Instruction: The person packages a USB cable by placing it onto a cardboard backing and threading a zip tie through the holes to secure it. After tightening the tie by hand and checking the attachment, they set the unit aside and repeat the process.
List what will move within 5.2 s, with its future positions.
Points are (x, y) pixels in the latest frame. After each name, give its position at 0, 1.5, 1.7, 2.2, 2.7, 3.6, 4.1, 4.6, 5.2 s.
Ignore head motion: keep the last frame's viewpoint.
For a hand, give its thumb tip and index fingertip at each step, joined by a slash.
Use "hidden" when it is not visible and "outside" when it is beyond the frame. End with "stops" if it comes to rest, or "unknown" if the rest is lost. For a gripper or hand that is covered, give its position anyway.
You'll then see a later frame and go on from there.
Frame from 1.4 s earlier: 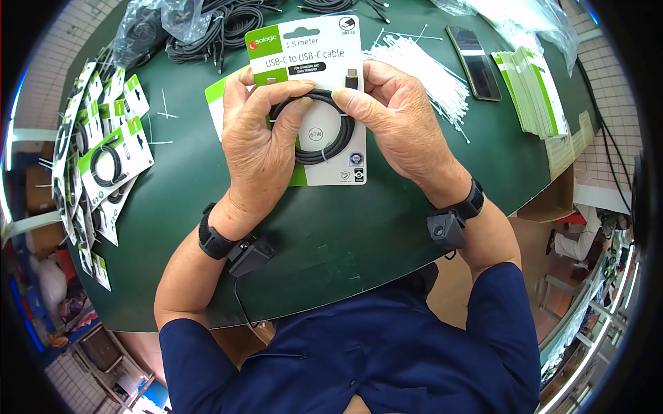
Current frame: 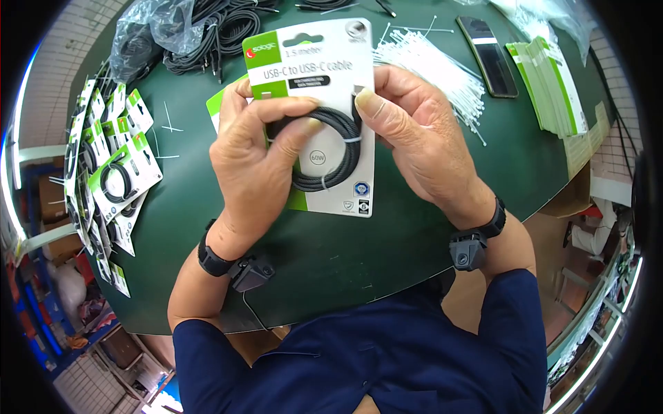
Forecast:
green and white backing card with coiled cable attached: (313, 119) (323, 128) (323, 130) (319, 133) (322, 133) (347, 79) (336, 84) (239, 124) (276, 109)
left hand: (314, 125)/(310, 102) (325, 132)/(311, 116) (326, 135)/(324, 100) (327, 135)/(332, 111) (325, 128)/(319, 116) (298, 117)/(282, 75) (305, 141)/(297, 111) (219, 113)/(137, 63) (250, 124)/(241, 86)
right hand: (361, 99)/(334, 85) (338, 97)/(320, 89) (358, 85)/(325, 89) (346, 98)/(321, 93) (332, 104)/(319, 95) (365, 85)/(351, 55) (396, 71)/(390, 24) (343, 146)/(333, 124) (344, 146)/(331, 121)

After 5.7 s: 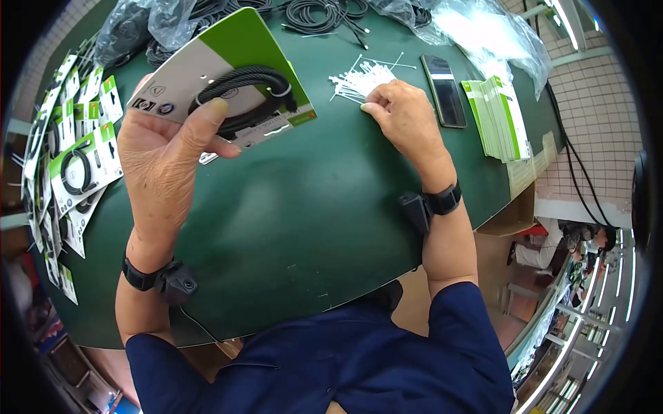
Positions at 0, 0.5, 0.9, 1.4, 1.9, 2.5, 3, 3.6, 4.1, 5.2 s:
green and white backing card with coiled cable attached: (226, 88) (224, 82) (227, 102) (241, 101) (235, 103) (237, 101) (243, 101) (250, 109) (255, 114) (288, 137)
white zip tie: hidden hidden hidden hidden (368, 118) (359, 120) (367, 116) (368, 157) (345, 173) (323, 176)
left hand: (220, 106)/(209, 81) (216, 103)/(206, 85) (215, 109)/(198, 98) (222, 114)/(198, 106) (222, 112)/(203, 106) (261, 127)/(214, 109) (263, 126)/(237, 113) (266, 137)/(249, 130) (270, 145)/(254, 136) (306, 193)/(302, 181)
right hand: (370, 105)/(375, 100) (363, 103)/(371, 102) (351, 115)/(359, 111) (323, 143)/(332, 133) (308, 179)/(315, 166) (351, 112)/(352, 103) (355, 118)/(357, 111) (371, 186)/(397, 169) (344, 190)/(361, 179) (337, 183)/(347, 179)

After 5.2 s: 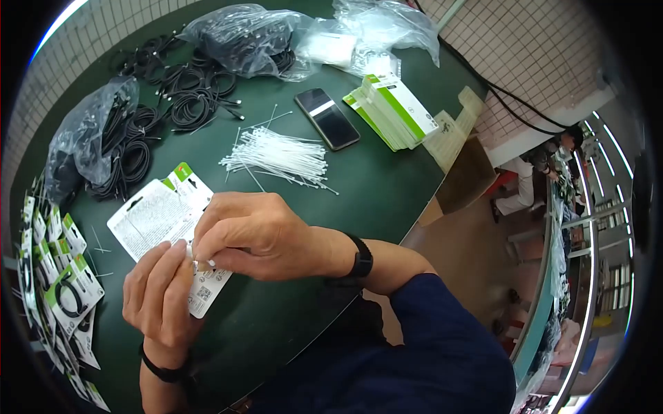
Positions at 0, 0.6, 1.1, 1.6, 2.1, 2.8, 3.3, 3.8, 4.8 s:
green and white backing card with coiled cable attached: (171, 240) (244, 309) (194, 253) (204, 263) (193, 252) (188, 252) (195, 253) (204, 258) (201, 254)
white zip tie: (193, 259) (233, 276) (191, 268) (203, 265) (213, 262) (204, 277) (204, 279) (200, 232) (203, 253)
left hand: (202, 271)/(187, 265) (233, 313)/(227, 305) (154, 234)/(156, 224) (170, 235)/(170, 219) (189, 257)/(173, 220) (169, 246)/(167, 213) (176, 246)/(173, 216) (192, 247)/(190, 222) (189, 249)/(187, 223)
right hand: (209, 258)/(204, 256) (240, 301)/(236, 290) (205, 252)/(198, 245) (209, 255)/(193, 255) (204, 240)/(193, 249) (203, 273)/(197, 274) (200, 277)/(197, 277) (201, 219)/(194, 213) (209, 245)/(196, 249)

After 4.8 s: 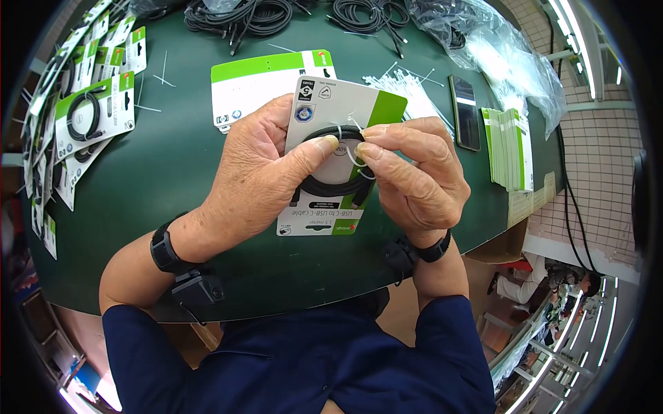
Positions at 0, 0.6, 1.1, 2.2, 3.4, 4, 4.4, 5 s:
green and white backing card with coiled cable attached: (338, 155) (337, 155) (337, 156) (329, 165) (359, 192) (342, 191) (317, 159) (320, 165)
white zip tie: (354, 158) (359, 160) (361, 163) (359, 162) (358, 178) (358, 133) (353, 121) (346, 102)
left hand: (330, 140)/(340, 111) (332, 143)/(342, 115) (334, 146)/(343, 116) (336, 156)/(339, 116) (353, 188)/(355, 146) (352, 188)/(337, 145) (328, 124)/(317, 96) (321, 115)/(322, 92)
right hand: (358, 153)/(363, 149) (361, 148)/(369, 140) (359, 144)/(367, 136) (364, 146)/(361, 135) (355, 130)/(368, 131) (360, 115)/(385, 124) (408, 100)/(399, 95) (347, 139)/(328, 113)

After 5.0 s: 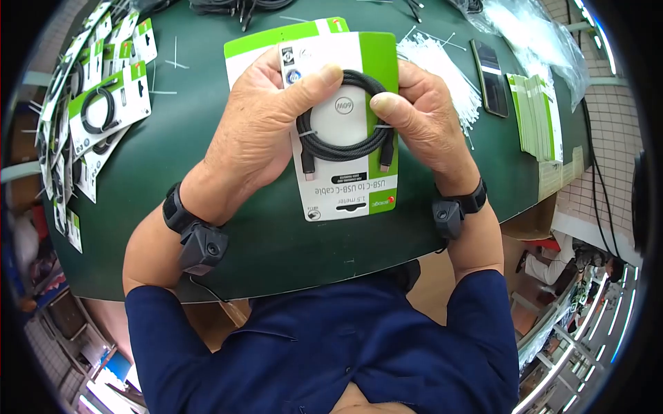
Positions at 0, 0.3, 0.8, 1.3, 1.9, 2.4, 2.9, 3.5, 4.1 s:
green and white backing card with coiled cable attached: (343, 126) (353, 97) (366, 92) (373, 91) (383, 90) (294, 80) (61, 73) stops
white zip tie: (365, 61) (360, 52) (373, 52) (385, 45) hidden hidden hidden hidden hidden
left hand: (339, 71)/(339, 51) (353, 65)/(326, 16) (365, 138)/(391, 124) (368, 133)/(379, 114) (366, 106)/(374, 92) (256, 99)/(269, 81) (60, 92)/(53, 91) outside outside
right hand: (369, 96)/(348, 73) (390, 69)/(372, 60) (412, 62)/(396, 61) (424, 59)/(400, 53) (432, 59)/(416, 49) (428, 66)/(398, 49) (379, 84)/(359, 81) (365, 102)/(354, 99) (366, 108)/(360, 107)

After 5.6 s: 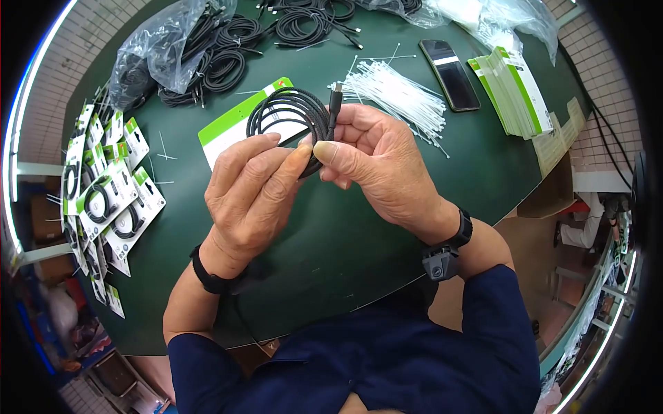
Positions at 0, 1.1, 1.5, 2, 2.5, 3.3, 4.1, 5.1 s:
coiled black USB cable: (290, 129) (291, 135) (290, 136) (287, 149) (292, 158) (285, 176) (291, 175) (300, 145)
left hand: (294, 168)/(306, 145) (250, 138)/(281, 129) (245, 133)/(277, 122) (222, 122)/(259, 101) (270, 137)/(277, 110) (286, 157)/(293, 151) (286, 152)/(297, 144) (271, 154)/(222, 93)
right hand: (316, 145)/(309, 120) (324, 120)/(300, 131) (320, 114)/(296, 119) (326, 112)/(292, 131) (309, 127)/(301, 153) (297, 150)/(302, 184) (299, 159)/(315, 181) (317, 121)/(329, 157)

